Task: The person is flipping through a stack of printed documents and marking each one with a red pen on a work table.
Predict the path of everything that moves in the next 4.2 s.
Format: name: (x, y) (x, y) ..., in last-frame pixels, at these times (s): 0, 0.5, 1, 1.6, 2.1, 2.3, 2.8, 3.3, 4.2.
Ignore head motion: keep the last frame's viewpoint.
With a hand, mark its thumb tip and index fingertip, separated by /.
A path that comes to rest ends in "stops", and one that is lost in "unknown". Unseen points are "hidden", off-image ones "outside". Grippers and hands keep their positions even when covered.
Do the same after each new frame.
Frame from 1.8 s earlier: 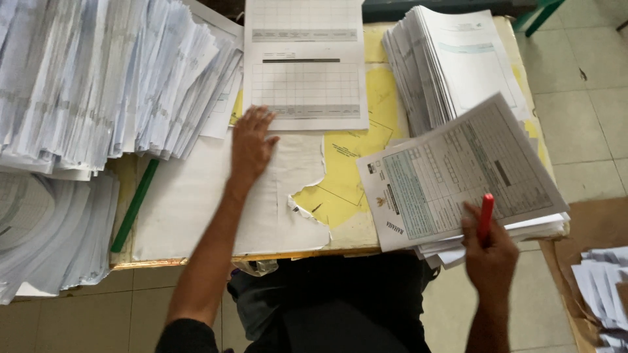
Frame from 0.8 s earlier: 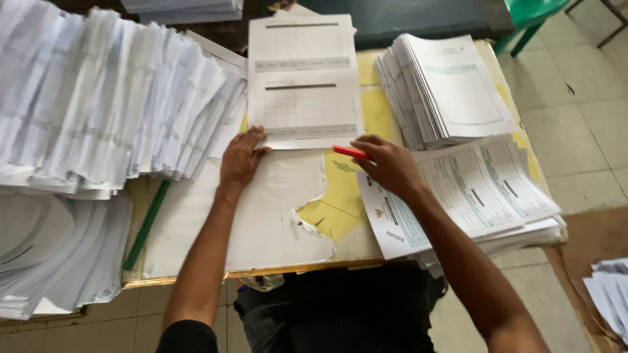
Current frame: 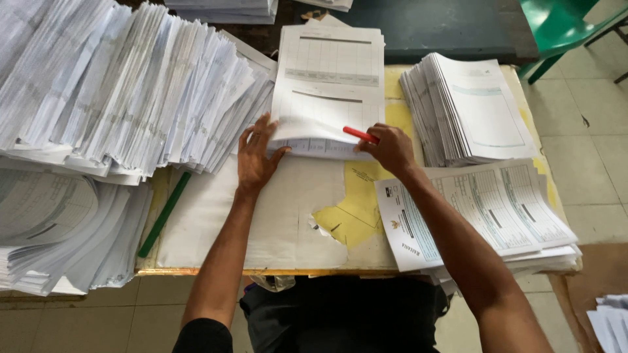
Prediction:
red pen: (362, 135) (403, 213) (472, 231) (410, 205) (402, 182) (396, 173) (420, 170) (385, 257) (347, 236)
printed form sheet: (475, 214) (475, 214) (495, 215) stops
printed form sheet: (329, 86) (334, 89) (333, 88) (326, 114) (325, 118) (325, 119) (341, 143) (344, 194) (336, 193)
left hand: (293, 147)/(277, 122) (283, 149)/(284, 135) (281, 149)/(284, 140) (258, 154)/(261, 158) (257, 174)/(259, 175) (259, 174)/(260, 178) (291, 212)/(291, 192) (300, 215)/(292, 188) (293, 172)/(285, 172)
right hand: (360, 145)/(365, 142) (399, 220)/(395, 205) (467, 238)/(464, 218) (403, 207)/(401, 187) (384, 176)/(382, 173) (380, 168)/(369, 171) (391, 182)/(391, 182) (374, 237)/(365, 226) (344, 227)/(339, 212)

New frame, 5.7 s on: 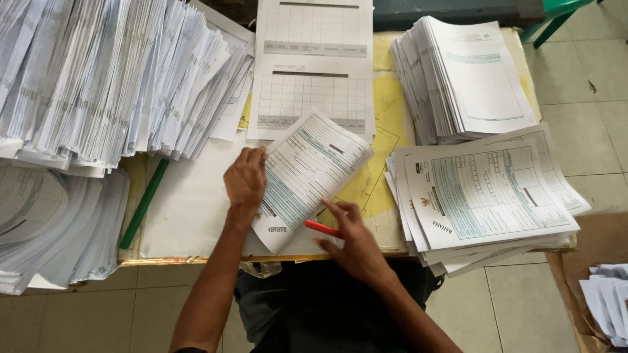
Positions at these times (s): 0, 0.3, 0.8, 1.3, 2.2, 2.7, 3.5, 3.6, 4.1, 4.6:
red pen: (325, 229) (282, 231) (365, 163) (284, 258) (389, 185) (389, 197) (389, 219) (350, 223) (318, 194) (316, 186)
printed form sheet: (307, 179) (304, 177) (303, 175) (301, 168) (302, 193) (477, 182) (478, 192) stops
printed form sheet: (313, 58) (313, 58) (313, 58) (313, 58) (313, 58) (313, 58) (325, 127) (311, 144) (312, 152) (309, 151)
left hand: (266, 155)/(265, 150) (261, 153)/(259, 147) (262, 152)/(258, 150) (256, 148)/(254, 145) (242, 173)/(245, 168) (291, 147)/(292, 122) (264, 157)/(267, 152) (261, 155)/(265, 155) (265, 137)/(254, 126) (265, 135)/(249, 126)
right hand: (319, 242)/(321, 200) (305, 242)/(286, 225) (371, 181)/(367, 165) (307, 261)/(293, 257) (378, 190)/(375, 182) (520, 215)/(528, 226) (391, 230)/(387, 214) (357, 231)/(347, 213) (326, 199)/(316, 180) (322, 192)/(313, 166)

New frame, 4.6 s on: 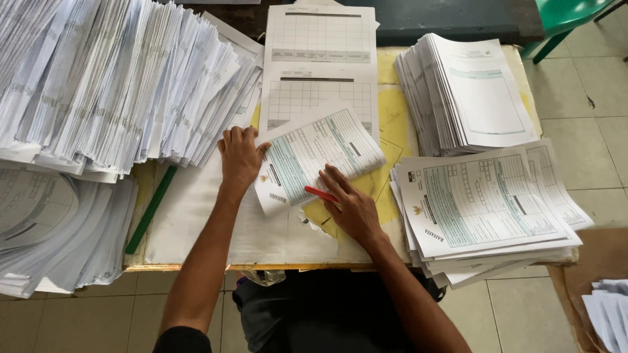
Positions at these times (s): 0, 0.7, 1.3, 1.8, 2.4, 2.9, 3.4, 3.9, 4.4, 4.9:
red pen: (321, 194) (321, 197) (322, 196) (290, 230) (370, 156) (286, 247) (358, 195) (385, 195) (428, 218) (536, 255)
printed form sheet: (316, 160) (313, 169) (314, 167) (312, 178) (309, 173) (313, 176) (311, 195) (304, 195) (387, 182) (477, 210)
left hand: (272, 143)/(255, 134) (273, 146)/(270, 141) (272, 144)/(271, 143) (265, 158)/(263, 156) (264, 157)/(261, 156) (263, 156)/(262, 154) (266, 174)/(263, 171) (241, 181)/(248, 177) (300, 161)/(303, 154) (288, 143)/(291, 127)
right hand: (327, 200)/(319, 174) (330, 204)/(315, 183) (330, 203)/(315, 180) (312, 243)/(292, 231) (373, 179)/(372, 159) (303, 266)/(290, 248) (363, 222)/(355, 199) (380, 207)/(380, 195) (408, 223)/(407, 207) (519, 250)/(525, 244)

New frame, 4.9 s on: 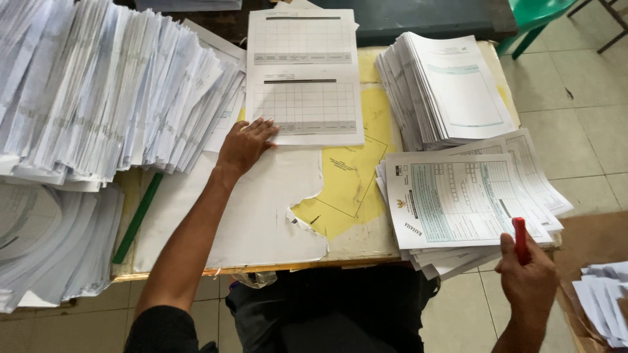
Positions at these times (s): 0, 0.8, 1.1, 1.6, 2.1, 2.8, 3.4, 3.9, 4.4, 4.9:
red pen: (520, 240) (340, 194) (308, 173) (335, 132) (322, 193) (337, 259) (290, 244) (292, 242) (302, 240) (277, 221)
printed form sheet: (303, 71) (298, 104) (293, 101) (289, 98) (299, 120) (288, 188) (274, 188) (275, 188) (279, 187) (285, 187)
left hand: (276, 145)/(278, 128) (269, 175)/(268, 174) (265, 171)/(264, 167) (258, 166)/(217, 137) (267, 190)/(210, 147) (252, 231)/(246, 232) (231, 196)/(214, 179) (231, 172)/(218, 175) (235, 169)/(231, 169) (239, 174)/(236, 171)
right hand: (504, 236)/(510, 231) (345, 195)/(339, 174) (322, 166)/(319, 168) (328, 146)/(340, 139) (330, 176)/(329, 182) (339, 238)/(325, 230) (291, 229)/(279, 217) (292, 227)/(279, 216) (296, 224)/(288, 205) (297, 236)/(277, 224)

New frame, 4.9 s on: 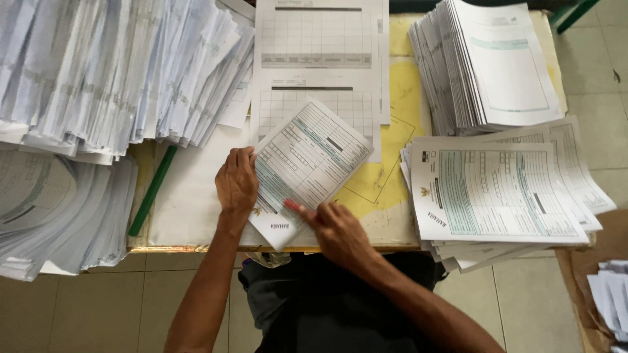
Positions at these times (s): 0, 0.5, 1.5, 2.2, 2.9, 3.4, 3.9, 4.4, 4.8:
red pen: (294, 207) (371, 144) (403, 203) (505, 205) (369, 223) (343, 265) (305, 215) (298, 202) (298, 200)
printed form sheet: (304, 173) (301, 166) (370, 175) (515, 197) stops
printed form sheet: (317, 75) (317, 75) (317, 75) (316, 76) (328, 116) (319, 152) (302, 164) (307, 160) (307, 159)
left hand: (255, 155)/(251, 151) (250, 153)/(247, 150) (298, 154)/(302, 151) (277, 143)/(242, 120) (289, 220)/(279, 165) (295, 213)/(300, 209) (255, 179)/(230, 156) (260, 140)/(249, 142) (267, 132)/(253, 136)
right hand: (314, 224)/(294, 211) (373, 168)/(371, 149) (383, 206)/(388, 190) (487, 212)/(485, 194) (363, 234)/(356, 225) (348, 258)/(333, 252) (317, 210)/(303, 200) (310, 203)/(298, 191) (310, 203)/(297, 190)

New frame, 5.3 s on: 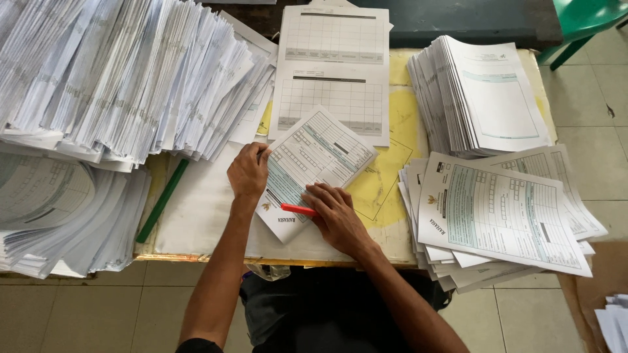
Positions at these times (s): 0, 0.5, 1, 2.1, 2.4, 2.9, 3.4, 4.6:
red pen: (299, 210) (287, 217) (378, 155) (448, 224) (524, 246) (492, 233) (412, 186) (370, 123)
printed form sheet: (308, 173) (311, 172) (311, 171) (430, 184) (499, 205) (484, 210) stops
printed form sheet: (333, 67) (333, 67) (333, 67) (333, 67) (333, 67) (333, 67) (343, 82) (323, 89)
left hand: (270, 150)/(266, 150) (271, 150)/(265, 150) (269, 150)/(265, 150) (332, 153)/(335, 142) (320, 144)/(324, 125) (321, 147)/(322, 135) (319, 144)/(317, 143) (301, 145)/(266, 117)
right hand: (307, 215)/(300, 197) (308, 238)/(290, 217) (385, 178)/(381, 158) (440, 236)/(451, 220) (511, 253)/(526, 239) (481, 243)/(492, 230) (411, 195)/(419, 191) (369, 132)/(371, 126)

